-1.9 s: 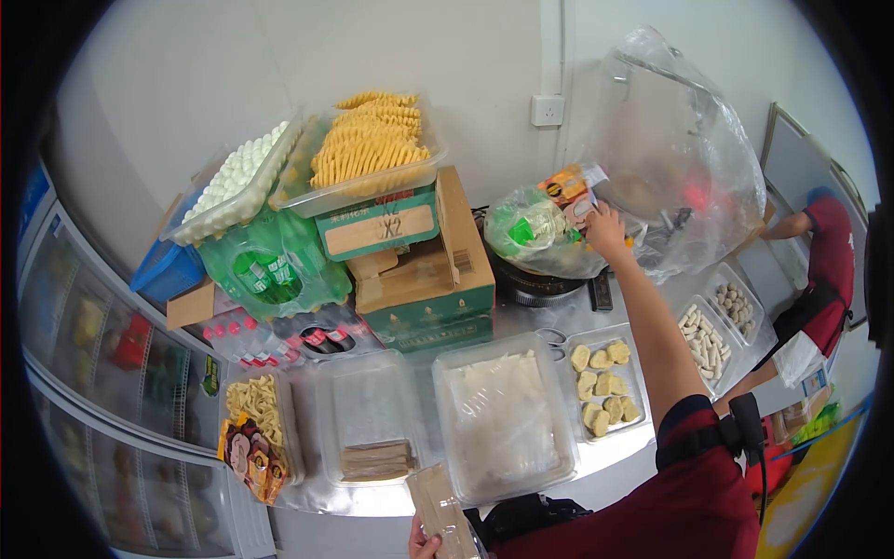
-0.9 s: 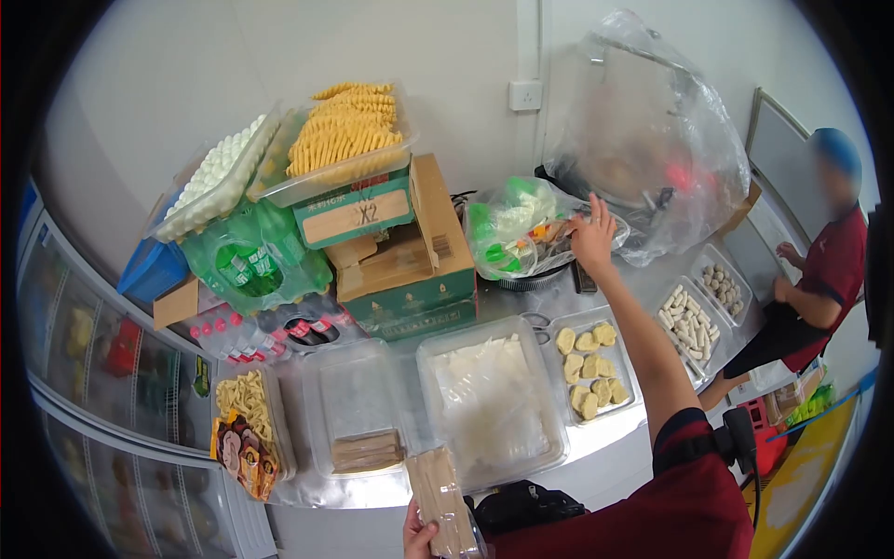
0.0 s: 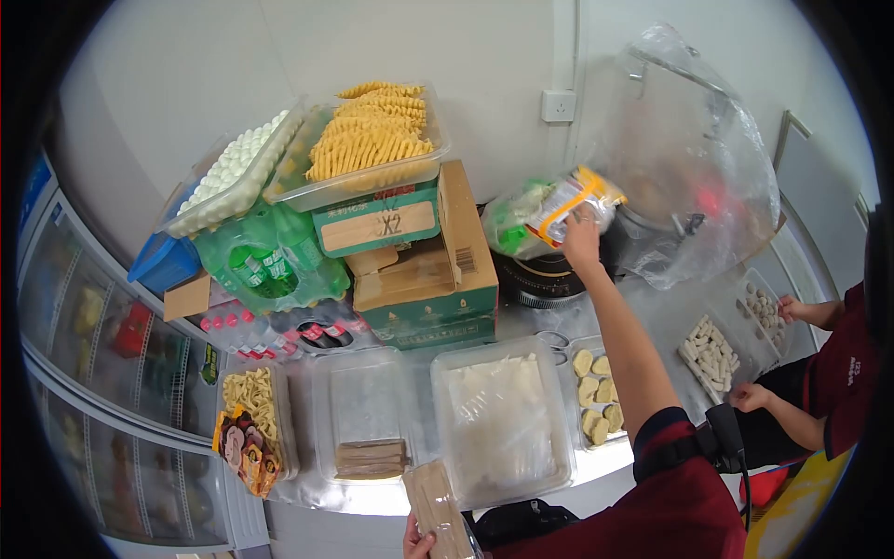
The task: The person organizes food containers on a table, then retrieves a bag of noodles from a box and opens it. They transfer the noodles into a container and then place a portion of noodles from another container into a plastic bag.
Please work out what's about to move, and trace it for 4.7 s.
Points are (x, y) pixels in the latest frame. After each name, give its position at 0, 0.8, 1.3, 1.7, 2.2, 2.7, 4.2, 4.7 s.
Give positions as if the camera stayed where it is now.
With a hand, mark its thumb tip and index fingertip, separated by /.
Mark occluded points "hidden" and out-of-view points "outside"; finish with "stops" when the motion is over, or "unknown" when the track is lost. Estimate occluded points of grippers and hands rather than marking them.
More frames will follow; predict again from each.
clear plastic noodle packet: (439, 511) (433, 501) (448, 493) (390, 477) (392, 425) (416, 406) hidden hidden
bundle of flat brown noodles: (439, 511) (433, 501) (448, 493) (390, 477) (392, 425) (416, 406) hidden hidden
clear carrier bag with green wrappers: (531, 221) (536, 225) (536, 225) (536, 225) (536, 225) (536, 225) (546, 239) (560, 267)
empty orange and silver wrapper: (576, 205) (567, 227) (568, 260) (567, 265) (566, 260) (563, 260) (579, 214) (554, 248)
left hand: (431, 534)/(420, 514) (426, 525)/(415, 507) (441, 515)/(422, 495) (390, 486)/(371, 475) (387, 432)/(368, 423) (413, 417)/(393, 394) (605, 238)/(609, 220) (547, 245)/(541, 216)
right hand: (564, 236)/(567, 219) (591, 223)/(606, 217) (596, 242)/(613, 240) (589, 244)/(592, 250) (564, 249)/(576, 243) (567, 249)/(580, 246) (566, 225)/(573, 218) (582, 235)/(581, 241)

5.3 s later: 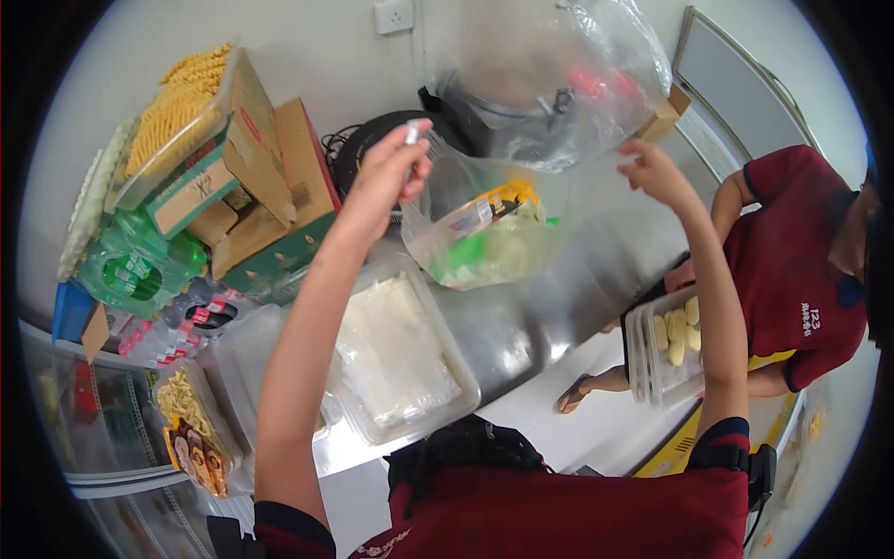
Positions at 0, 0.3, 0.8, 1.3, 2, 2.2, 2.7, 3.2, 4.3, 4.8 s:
clear plastic noodle packet: hidden (310, 356) (310, 356) (310, 356) (310, 356) (310, 356) (310, 356) (308, 358) (189, 483) (206, 528)
bundle of flat brown noodles: hidden (310, 356) (310, 356) (310, 356) (310, 356) (310, 356) (310, 356) (308, 358) (189, 483) (206, 528)
clear carrier bag with green wrappers: (482, 226) (529, 271) (513, 276) (505, 284) (493, 271) (482, 284) stops
empty orange and silver wrapper: (492, 207) (515, 241) (517, 258) (516, 269) (529, 272) (510, 263) stops
left hand: (425, 147)/(432, 130) (498, 225)/(501, 196) (481, 243)/(483, 206) (470, 277)/(477, 244) (469, 308)/(452, 259) (390, 363)/(378, 330) (263, 465)/(262, 456) (251, 462)/(253, 454) (174, 481)/(174, 461) (202, 517)/(202, 493)
right hand: (623, 168)/(624, 159) (522, 275)/(507, 260) (497, 304)/(484, 270) (502, 293)/(495, 277) (502, 268)/(495, 263) (479, 302)/(489, 311) (313, 407)/(293, 378) (327, 389)/(306, 367) (226, 499)/(228, 498) (186, 515)/(194, 510)

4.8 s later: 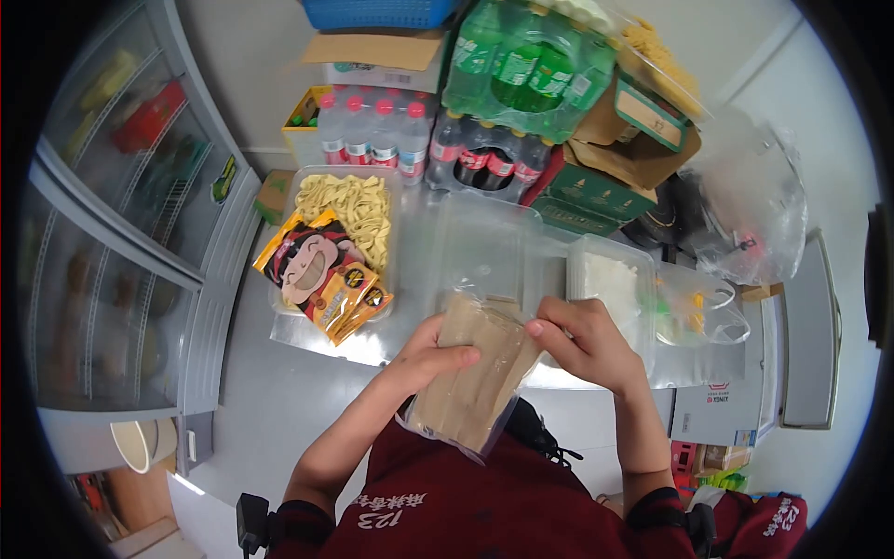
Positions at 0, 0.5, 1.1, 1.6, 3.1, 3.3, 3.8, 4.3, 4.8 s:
clear plastic noodle packet: (471, 375) (489, 379) (426, 382) (436, 401) (468, 432) (471, 430) (479, 427) (529, 415) (608, 388)
bundle of flat brown noodles: (471, 375) (489, 379) (426, 382) (436, 401) (468, 434) (471, 433) (479, 427) (529, 415) (574, 396)
left hand: (473, 353)/(486, 321) (489, 394)/(492, 346) (434, 374)/(470, 348) (453, 384)/(493, 375) (491, 414)/(490, 413) (493, 411)/(493, 411) (509, 402)/(505, 408) (539, 384)/(539, 393) (559, 348)/(556, 359)
right hand: (526, 336)/(542, 334) (520, 392)/(526, 381) (499, 404)/(482, 384) (513, 414)/(495, 408) (501, 416)/(525, 413) (502, 416)/(525, 418) (517, 412)/(519, 422) (574, 451)/(582, 447) (670, 411)/(675, 414)

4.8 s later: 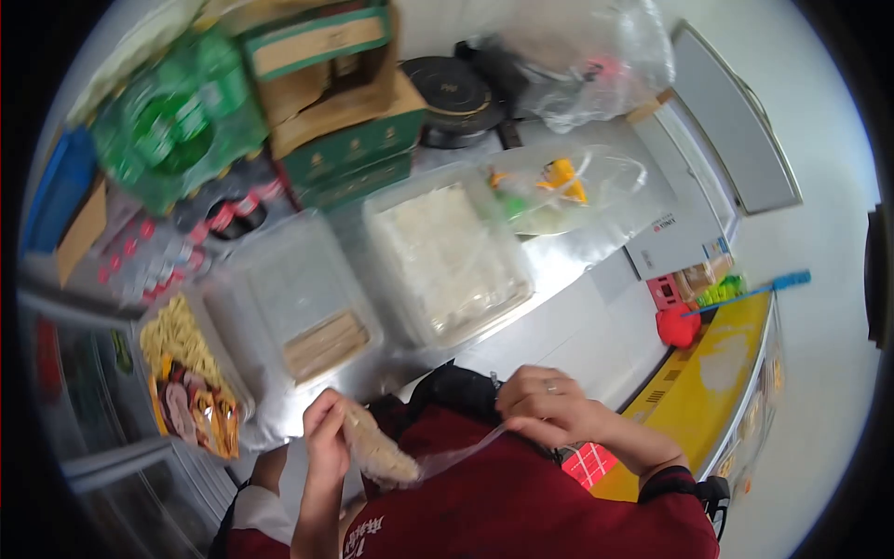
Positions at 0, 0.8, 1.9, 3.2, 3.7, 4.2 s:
clear plastic noodle packet: (380, 450) (401, 409) (304, 349) (229, 409) (214, 403) (142, 388)
bundle of flat brown noodles: (377, 447) (405, 406) hidden (266, 374) (271, 371) (250, 358)
left hand: (339, 400)/(345, 411) (331, 402)/(325, 394) (260, 381)/(234, 360) (286, 466)/(190, 359) (290, 455)/(149, 331) (233, 437)/(111, 318)
right hand: (506, 424)/(520, 420) (417, 375)/(420, 366) (345, 283)/(324, 293) (290, 340)/(264, 353) (291, 317)/(275, 328) (285, 316)/(271, 330)

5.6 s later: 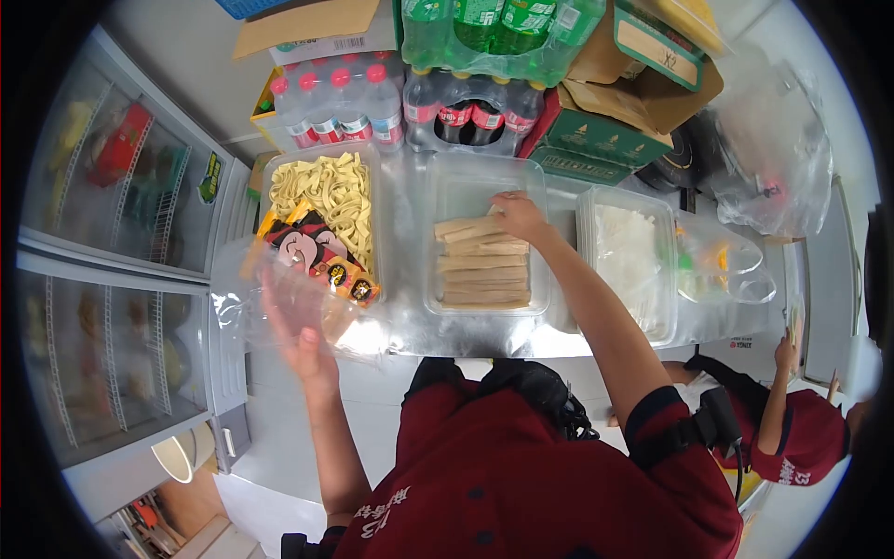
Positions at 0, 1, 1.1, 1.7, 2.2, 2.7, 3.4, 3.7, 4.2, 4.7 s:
clear plastic noodle packet: (293, 305) (363, 285) (381, 276) (750, 369) (736, 273) (721, 272) stops
bundle of flat brown noodles: (479, 238) (474, 255) (472, 255) (472, 255) (472, 255) (472, 255) (478, 251) (477, 243) (473, 247) (483, 251)
left hand: (308, 328)/(267, 265) (364, 301)/(358, 239) (365, 282)/(367, 224) (734, 302)/(736, 248) (747, 273)/(751, 262) (607, 264)/(608, 244) (493, 238)/(489, 228) (485, 218)/(481, 212) (486, 228)/(482, 210) (491, 232)/(498, 213)
right hand: (497, 212)/(494, 201) (464, 249)/(470, 226) (474, 240)/(481, 214) (766, 361)/(769, 344) (717, 259)/(717, 258) (759, 282)/(755, 274) (602, 277)/(594, 276) (533, 259)/(530, 254) (510, 270)/(511, 258) (520, 284)/(510, 273)

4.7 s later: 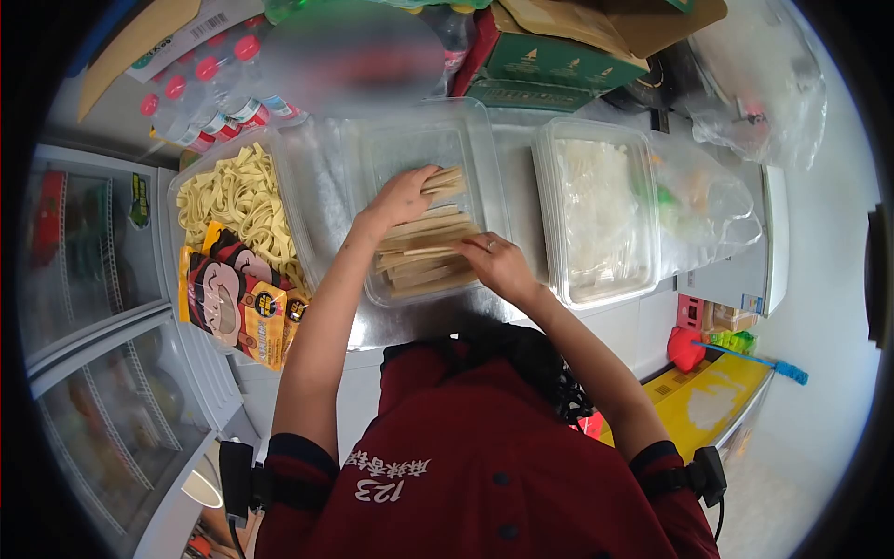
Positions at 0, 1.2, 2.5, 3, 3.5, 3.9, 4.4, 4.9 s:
bundle of flat brown noodles: (426, 221) (435, 214) (434, 211) (432, 208) (432, 220) (430, 228) (387, 254) (387, 254)
left hand: (431, 198)/(436, 172) (425, 234)/(437, 178) (408, 196)/(403, 176) (409, 197)/(409, 170) (415, 213)/(411, 194) (410, 211)/(403, 203) (349, 274)/(341, 251) (210, 360)/(195, 352)
right hand: (476, 257)/(461, 247) (475, 204)/(471, 186) (752, 240)/(753, 232) (447, 190)/(443, 164) (453, 204)/(459, 195) (447, 205)/(454, 197) (414, 194)/(415, 184) (259, 311)/(284, 297)

